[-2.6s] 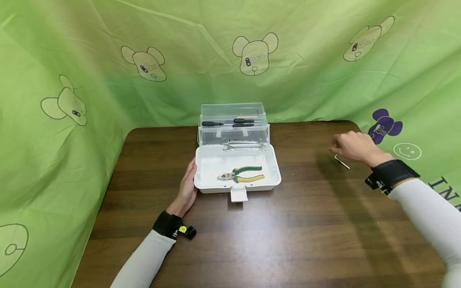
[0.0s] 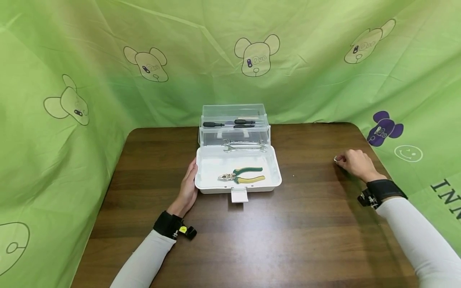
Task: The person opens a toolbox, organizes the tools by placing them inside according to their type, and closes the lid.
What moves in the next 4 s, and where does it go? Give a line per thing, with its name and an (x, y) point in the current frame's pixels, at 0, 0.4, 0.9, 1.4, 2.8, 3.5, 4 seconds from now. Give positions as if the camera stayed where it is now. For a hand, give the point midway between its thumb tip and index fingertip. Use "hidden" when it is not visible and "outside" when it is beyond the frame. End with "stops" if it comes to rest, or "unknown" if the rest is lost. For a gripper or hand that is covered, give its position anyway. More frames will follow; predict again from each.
small silver hex key: (337, 161) (337, 161) (335, 163) (331, 165) (305, 139) (290, 117) (275, 106)
right hand: (343, 161) (344, 163) (343, 167) (339, 168) (317, 142) (300, 118) (286, 107)

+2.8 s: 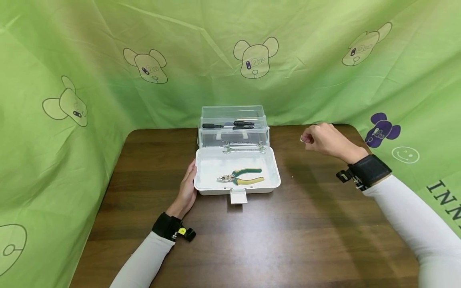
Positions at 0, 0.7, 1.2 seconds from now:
small silver hex key: (303, 140) (289, 118) (274, 108)
right hand: (315, 143) (298, 119) (285, 108)

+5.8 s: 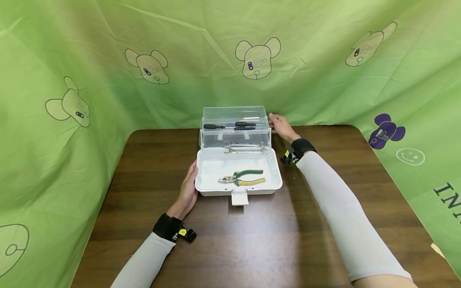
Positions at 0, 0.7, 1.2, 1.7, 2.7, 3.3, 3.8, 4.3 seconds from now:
right hand: (274, 115) (271, 116) (271, 115) (270, 114) (277, 103) (282, 101) (285, 105) (281, 109)

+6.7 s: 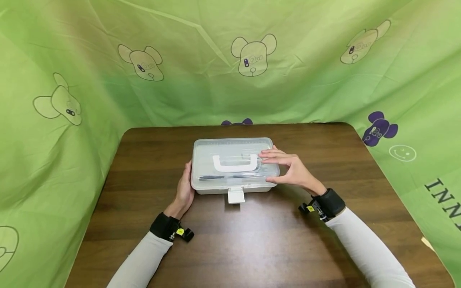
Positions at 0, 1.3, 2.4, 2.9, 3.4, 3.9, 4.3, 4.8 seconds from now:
right hand: (269, 173) (255, 208) (242, 201) (240, 195) (241, 191) (243, 190) stops

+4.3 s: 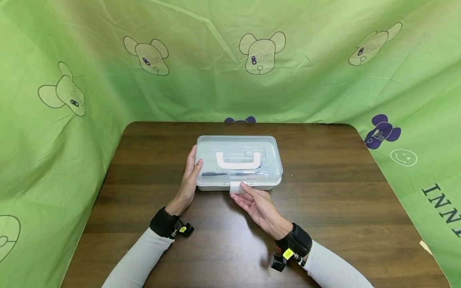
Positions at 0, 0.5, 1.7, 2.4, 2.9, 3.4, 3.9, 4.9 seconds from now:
white toolbox with clear lid: (239, 163) (239, 163) (238, 163) (238, 163) (238, 163) (238, 163) (226, 159) (188, 141)
left hand: (202, 152) (202, 153) (202, 153) (202, 153) (199, 158) (200, 161) (188, 155) (153, 135)
right hand: (245, 186) (246, 186) (244, 185) (263, 194) (292, 171) (280, 165) (267, 160) (226, 141)

